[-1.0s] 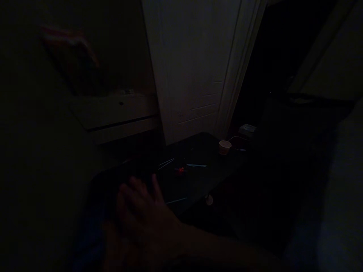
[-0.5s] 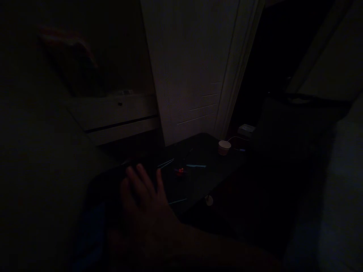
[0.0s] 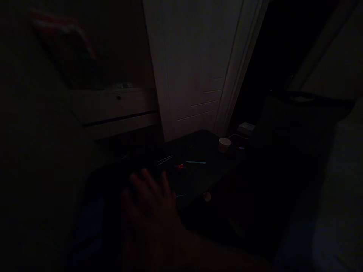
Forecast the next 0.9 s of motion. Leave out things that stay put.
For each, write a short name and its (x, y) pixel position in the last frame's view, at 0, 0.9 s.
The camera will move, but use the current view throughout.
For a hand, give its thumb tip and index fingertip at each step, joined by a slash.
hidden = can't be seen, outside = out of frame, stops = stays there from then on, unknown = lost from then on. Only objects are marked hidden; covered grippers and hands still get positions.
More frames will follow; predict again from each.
right hand: (117, 230)/(124, 187) (148, 240)/(143, 240)

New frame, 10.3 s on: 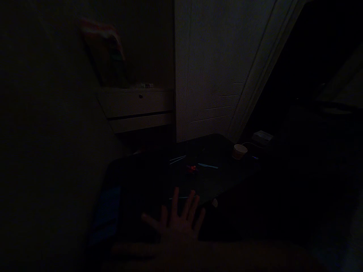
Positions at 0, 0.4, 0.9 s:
left hand: (160, 202)/(174, 189) (183, 218)/(184, 218) (151, 212)/(165, 195)
right hand: outside (165, 222)/(150, 199) (169, 249)/(166, 229)

